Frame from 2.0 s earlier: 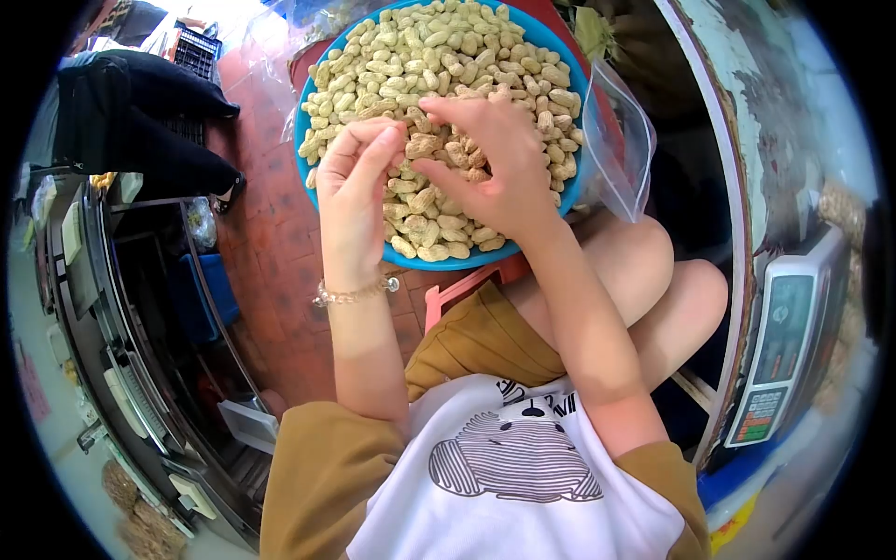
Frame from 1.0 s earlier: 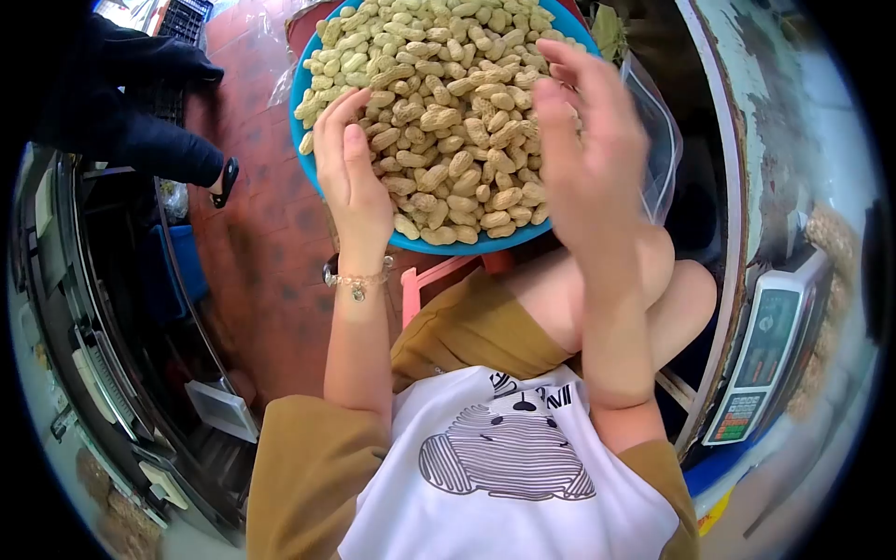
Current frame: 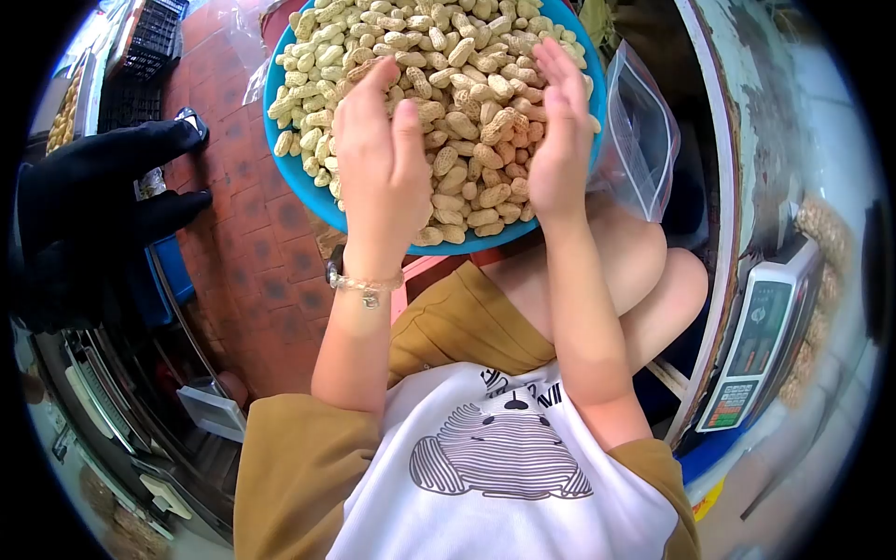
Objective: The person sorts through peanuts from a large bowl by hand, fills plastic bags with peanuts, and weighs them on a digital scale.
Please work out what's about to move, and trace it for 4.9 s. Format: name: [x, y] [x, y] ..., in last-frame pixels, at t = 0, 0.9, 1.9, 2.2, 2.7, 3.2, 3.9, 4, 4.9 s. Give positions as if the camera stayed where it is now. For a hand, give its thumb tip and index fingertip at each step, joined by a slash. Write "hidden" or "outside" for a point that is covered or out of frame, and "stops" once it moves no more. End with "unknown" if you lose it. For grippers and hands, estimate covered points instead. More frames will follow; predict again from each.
handful of peanuts in shells: hidden [382, 78] [438, 83] [446, 82] [459, 81] [462, 99] [428, 88] [429, 87] [676, 153]
left hand: [401, 101]/[390, 63] [356, 46]/[382, 21] [334, 73]/[364, 16] [344, 73]/[376, 12] [354, 59]/outside [379, 87]/[409, 30] [349, 69]/[364, 20] [351, 66]/[370, 19] [603, 84]/[630, 44]
right hand: [541, 88]/[541, 45] [403, 38]/[389, 22] [546, 34]/outside [571, 42]/outside [583, 40]/outside [545, 46]/[489, 10] [531, 54]/[449, 23] [530, 60]/[457, 27] [705, 140]/[683, 76]

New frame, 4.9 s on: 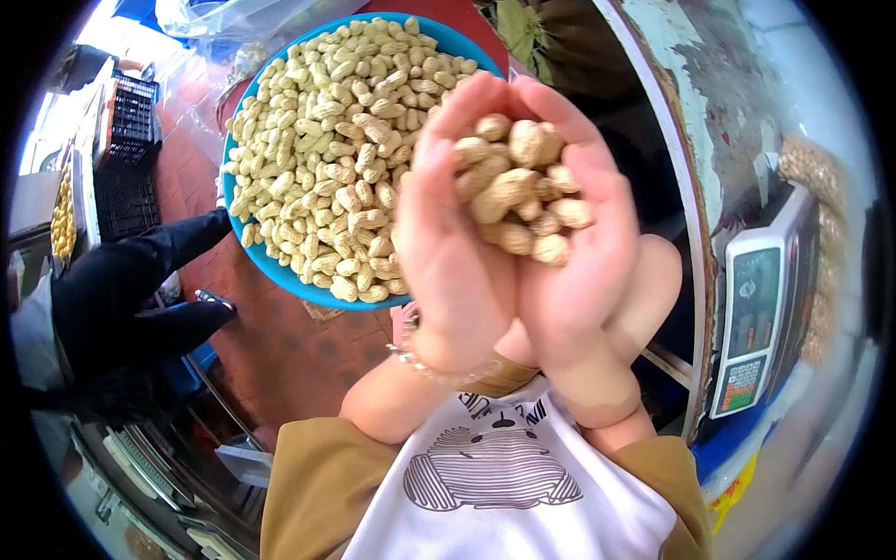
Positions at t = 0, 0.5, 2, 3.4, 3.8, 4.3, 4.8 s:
clear plastic zip bag: [526, 146] [526, 146] [538, 178] [555, 158] stops
handful of peanuts in shells: [518, 188] [570, 193] [518, 204] hidden hidden hidden hidden
left hand: [426, 149]/[469, 79] [519, 143]/[547, 128] [496, 282]/[522, 263] [304, 201]/[272, 174] [304, 202]/[277, 176] [322, 172]/[297, 136] [331, 139]/[320, 109]
right hand: [563, 153]/[521, 92] [602, 141]/[563, 113] [601, 156]/[600, 147] [298, 112]/[305, 64] [331, 135]/[330, 111] [326, 163]/[331, 148] [334, 144]/[330, 123]

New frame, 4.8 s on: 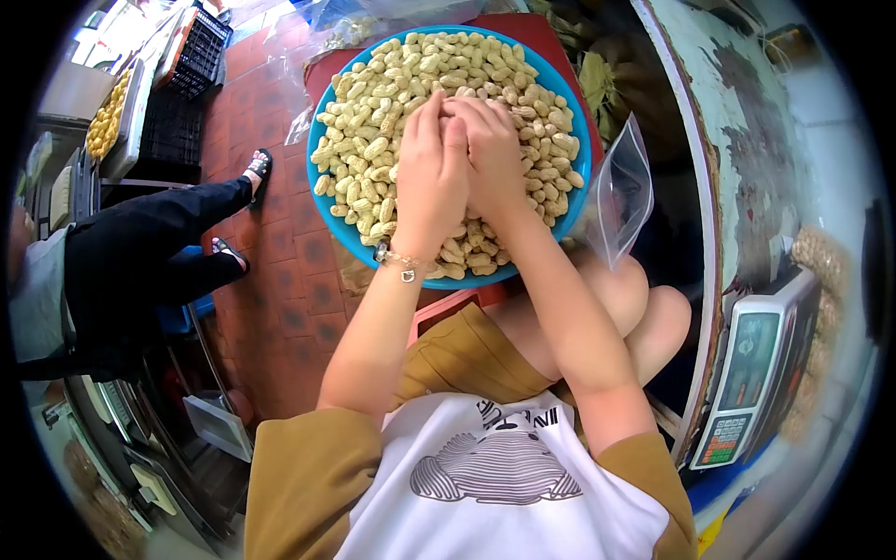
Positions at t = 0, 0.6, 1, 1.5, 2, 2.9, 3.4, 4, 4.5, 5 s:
handful of peanuts in shells: [451, 133] [450, 133] [466, 140] [460, 155] [450, 156] [474, 146] [499, 149] [634, 198] [653, 214] [647, 222]
left hand: [452, 120]/[440, 95] [433, 104]/[449, 93] [416, 101]/[443, 78] [404, 142]/[417, 107] [387, 136]/[399, 107] [406, 120]/[429, 94] [439, 128]/[458, 108] [595, 144]/[618, 126] [633, 169]/[641, 153] [636, 166]/[631, 149]
right hand: [446, 127]/[445, 109] [461, 106]/[445, 95] [496, 109]/[474, 91] [513, 114]/[480, 92] [501, 126]/[477, 108] [532, 119]/[511, 100] [545, 113]/[526, 100] [675, 170]/[660, 142] [683, 197]/[674, 172] [676, 201]/[674, 181]

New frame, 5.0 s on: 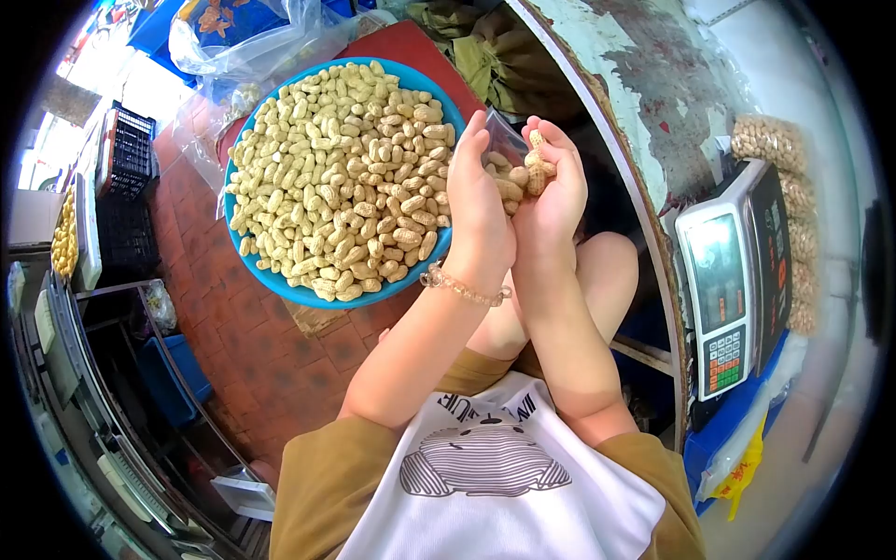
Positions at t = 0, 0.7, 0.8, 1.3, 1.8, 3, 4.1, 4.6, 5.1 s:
clear plastic zip bag: [504, 140] [504, 140] [504, 160] [521, 144] [510, 157] stops
handful of peanuts in shells: [519, 175] [500, 174] hidden hidden hidden hidden hidden hidden hidden
left hand: [480, 127]/[487, 113] [478, 139]/[478, 115] [497, 147]/[485, 122] [502, 172]/[494, 166] [334, 265]/[333, 254] [260, 219]/[242, 200] [277, 218]/[257, 194] [347, 154]/[319, 132] [312, 166]/[316, 141]
right hand: [548, 143]/[539, 125] [558, 143]/[555, 130] [552, 138]/[554, 126] [559, 157]/[560, 154] [532, 199]/[546, 174] [327, 247]/[307, 238] [328, 157]/[330, 132] [352, 144]/[364, 111] [324, 145]/[322, 130]

